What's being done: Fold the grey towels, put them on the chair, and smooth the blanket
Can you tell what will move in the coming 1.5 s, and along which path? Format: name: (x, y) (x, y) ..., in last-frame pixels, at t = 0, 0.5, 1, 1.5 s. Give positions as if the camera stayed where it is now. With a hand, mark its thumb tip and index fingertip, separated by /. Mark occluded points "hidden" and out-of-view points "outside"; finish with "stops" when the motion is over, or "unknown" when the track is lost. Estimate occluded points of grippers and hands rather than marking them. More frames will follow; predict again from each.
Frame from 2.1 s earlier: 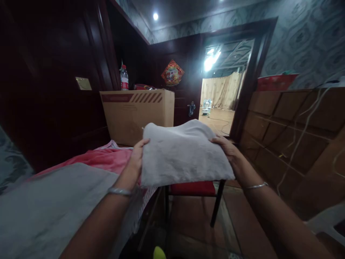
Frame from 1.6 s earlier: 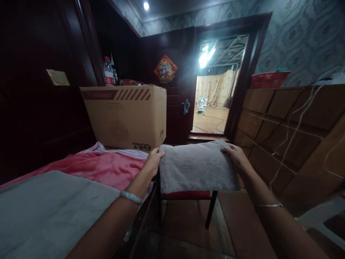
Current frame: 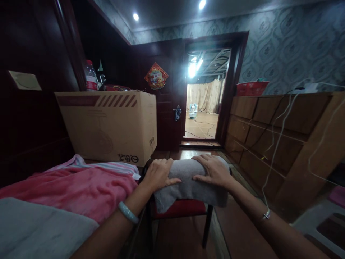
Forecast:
left hand: (182, 181)/(171, 166) (172, 183)/(173, 161) outside unknown

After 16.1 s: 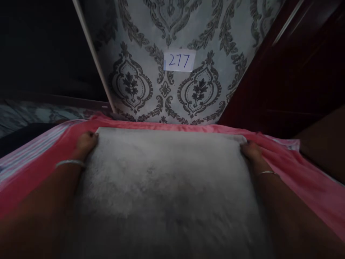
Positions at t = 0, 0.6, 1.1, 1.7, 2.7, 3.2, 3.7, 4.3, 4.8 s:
large grey towel: (168, 191) (171, 197) (170, 211) (174, 193) (179, 202) (162, 199) (159, 190) stops
left hand: (97, 134)/(93, 137) (132, 197)/(137, 176) (4, 257)/(23, 227) unknown
right hand: (241, 142)/(244, 142) (206, 185)/(204, 170) (320, 243)/(319, 229) outside unknown

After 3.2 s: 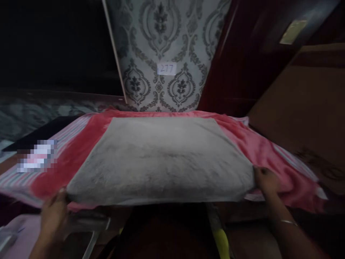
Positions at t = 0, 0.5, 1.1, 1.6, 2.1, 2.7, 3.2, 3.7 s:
right hand: (255, 166)/(254, 170) (217, 154)/(219, 147) (219, 148)/(222, 142) (203, 134)/(202, 130) (201, 125)/(202, 122) (193, 130)/(193, 126) stops

